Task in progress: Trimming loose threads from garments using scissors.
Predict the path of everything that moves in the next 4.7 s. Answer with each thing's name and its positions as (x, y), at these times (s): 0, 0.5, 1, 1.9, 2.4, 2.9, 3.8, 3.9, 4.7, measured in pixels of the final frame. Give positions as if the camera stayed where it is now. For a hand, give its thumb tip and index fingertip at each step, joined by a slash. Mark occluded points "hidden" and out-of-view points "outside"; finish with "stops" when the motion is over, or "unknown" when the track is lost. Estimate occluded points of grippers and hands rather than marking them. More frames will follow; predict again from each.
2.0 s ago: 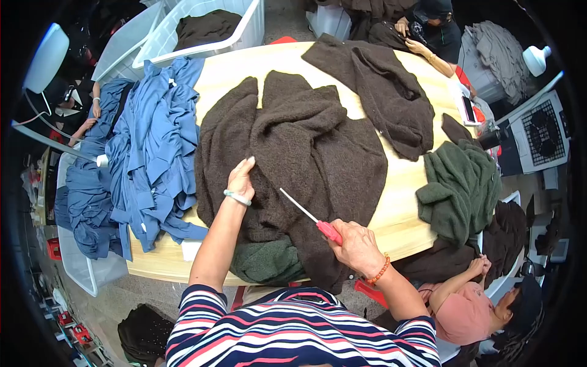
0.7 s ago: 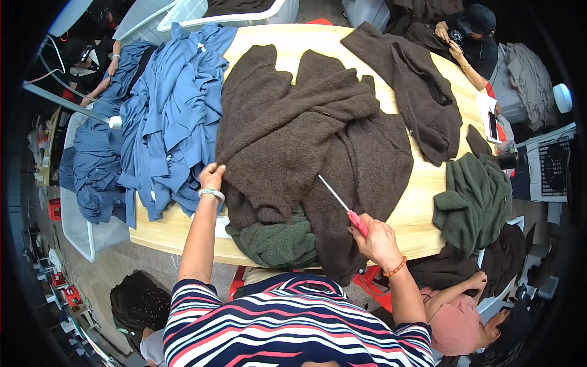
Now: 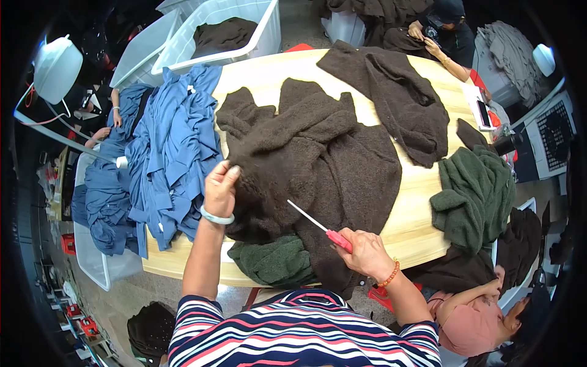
red-handled tool with long metal tip: (328, 232) (336, 232) (320, 242) (435, 230) (469, 223) (382, 226) (370, 206) (372, 207) (379, 237)
dark brown knit sweater: (280, 161) (293, 154) (292, 151) (485, 152) (499, 175) stops
dark brown knit sweater: (358, 183) (358, 183) (358, 183) (358, 183) (358, 183) (358, 183) (338, 175) (338, 174) (343, 173)
left hand: (236, 170)/(238, 160) (279, 198)/(281, 193) (253, 192)/(252, 179) (476, 205)/(484, 199) (403, 243)/(414, 233) (302, 229)/(286, 217) (354, 204)/(351, 201) (353, 205)/(351, 201) (335, 198)/(334, 193)
right hand: (337, 247)/(343, 241) (347, 247)/(356, 243) (337, 253)/(343, 248) (506, 177)/(511, 163) (463, 234)/(471, 224) (375, 245)/(385, 226) (368, 221)/(370, 218) (371, 223)/(373, 220) (382, 251)/(385, 246)

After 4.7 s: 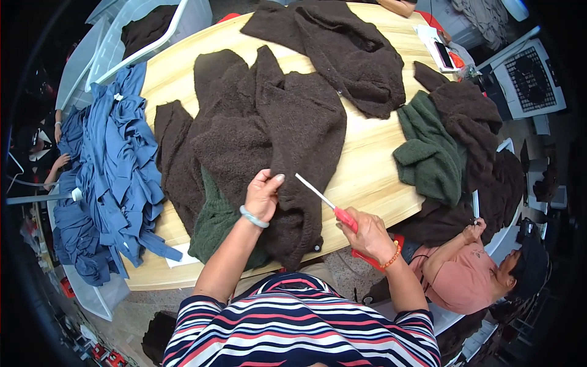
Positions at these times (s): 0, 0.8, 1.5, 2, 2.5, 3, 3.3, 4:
red-handled tool with long metal tip: (336, 210) (344, 219) (341, 191) (332, 193) (334, 188) (315, 170) (314, 175) (325, 208)
dark brown knit sweater: (280, 147) (276, 147) (279, 142) (280, 140) (282, 137) (281, 140) (279, 143) (263, 153)
left hand: (278, 176)/(276, 169) (276, 145)/(282, 149) (292, 141)/(290, 139) (281, 153)/(278, 142) (267, 121)/(262, 120) (274, 134)/(272, 131) (271, 136)/(270, 131) (276, 155)/(278, 152)
right hand: (342, 225)/(345, 219) (351, 235)/(355, 230) (349, 210)/(355, 206) (342, 212)/(349, 208) (343, 204)/(349, 199) (331, 186)/(337, 187) (331, 192)/(337, 192) (339, 225)/(343, 218)

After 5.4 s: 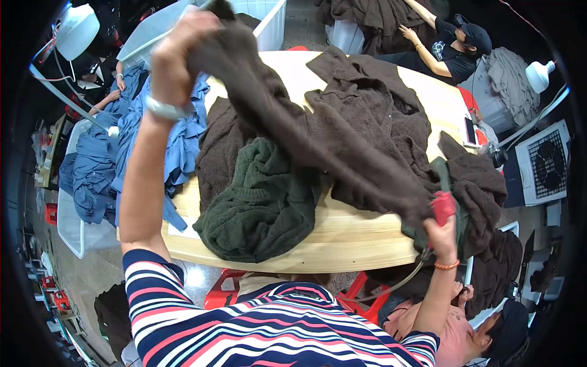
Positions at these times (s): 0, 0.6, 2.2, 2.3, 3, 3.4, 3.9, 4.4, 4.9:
red-handled tool with long metal tip: (443, 204) (338, 234) (314, 191) (315, 192) (314, 211) (321, 217) (310, 223) (321, 227) (317, 231)
dark brown knit sweater: (307, 133) (286, 161) (276, 168) (277, 169) (274, 170) (282, 168) (282, 171) stops
left hand: (202, 54)/(213, 38) (290, 185)/(285, 162) (283, 161)/(281, 148) (284, 165)/(284, 152) (255, 172)/(254, 166) (283, 191)/(284, 183) (270, 191)/(269, 186) (282, 207)/(279, 197) (281, 208)/(278, 201)
right hand: (424, 220)/(430, 199) (340, 247)/(349, 247) (316, 207)/(325, 206) (316, 208)/(326, 207) (321, 224)/(328, 222) (328, 232)/(334, 230) (319, 237)/(327, 234) (328, 240)/(335, 237) (327, 244)/(334, 242)

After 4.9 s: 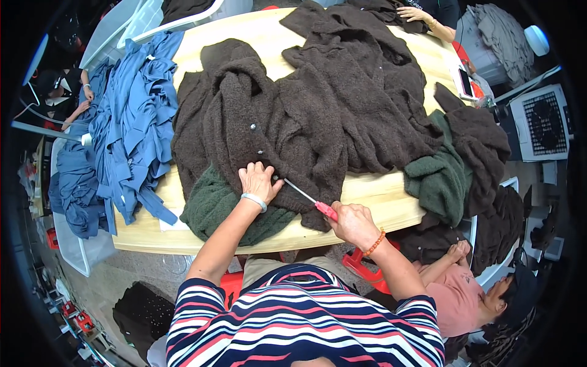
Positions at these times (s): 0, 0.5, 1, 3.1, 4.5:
red-handled tool with long metal tip: (317, 204) (314, 209) (309, 201) hidden (327, 161)
dark brown knit sweater: (273, 142) (280, 145) (277, 134) (485, 168) (453, 146)
green knit cardigan: (220, 207) (220, 207) (220, 207) (220, 207) (254, 152)
left hand: (276, 181)/(270, 173) (276, 182)/(267, 182) (267, 170)/(257, 164) (372, 239)/(388, 230) (232, 180)/(226, 170)
right hand: (329, 218)/(337, 215) (327, 223)/(334, 223) (323, 214)/(329, 211) (511, 188)/(514, 188) (330, 177)/(333, 167)

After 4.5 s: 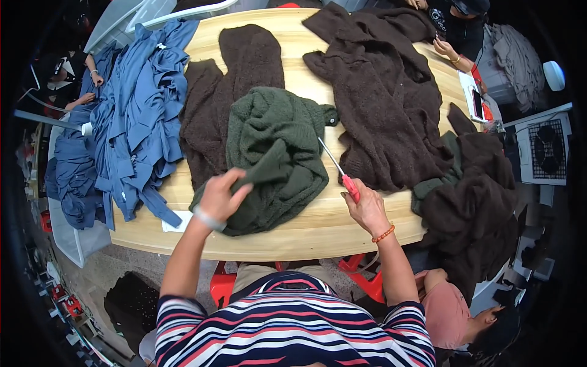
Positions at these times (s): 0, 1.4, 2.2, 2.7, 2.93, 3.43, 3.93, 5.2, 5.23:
red-handled tool with long metal tip: (344, 177) (361, 170) (438, 163) (372, 200) (353, 202) (322, 195) (324, 192) (311, 191) (313, 190)
green knit cardigan: (271, 161) (306, 188) (290, 162) (294, 179) (293, 177) (277, 178) (276, 178) (282, 175) (282, 175)
left hand: (246, 189)/(241, 178) (253, 253)/(244, 247) (139, 188)/(139, 183) (283, 221)/(296, 209) (264, 204)/(281, 198) (267, 216)/(262, 218) (235, 160)/(237, 156) (261, 154)/(262, 155) (263, 155)/(266, 156)
right hand: (346, 194)/(349, 183) (353, 194)/(367, 166) (419, 177)/(423, 166) (372, 214)/(374, 201) (357, 215)/(356, 202) (332, 210)/(328, 196) (328, 207)/(329, 192) (320, 207)/(326, 200) (321, 207)/(327, 199)

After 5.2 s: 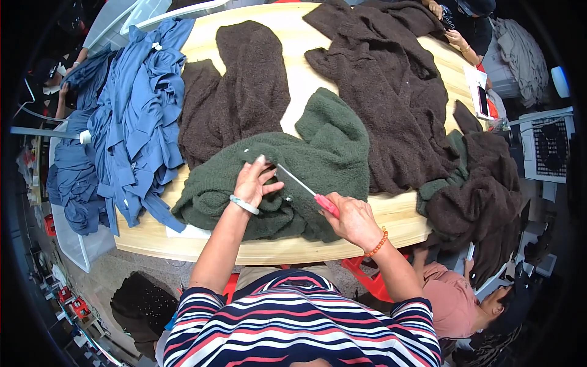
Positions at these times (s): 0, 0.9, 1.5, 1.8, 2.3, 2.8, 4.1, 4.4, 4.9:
red-handled tool with long metal tip: (316, 196) (326, 222) (330, 225) (330, 226) (319, 213) (313, 209) (318, 197) (332, 223) (266, 236)
left hand: (265, 159)/(267, 160) (286, 192)/(284, 184) (287, 204)/(286, 191) (267, 181)/(275, 173) (265, 173)/(268, 173) (252, 150)/(257, 150) (273, 164)/(266, 156) (286, 187)/(285, 185) (197, 213)/(191, 206)
right hand: (325, 213)/(331, 205) (336, 235)/(344, 229) (340, 241)/(347, 235) (340, 238)/(345, 230) (330, 227)/(337, 224) (325, 222)/(330, 216) (327, 213)/(336, 208) (338, 239)/(346, 233) (286, 236)/(284, 231)

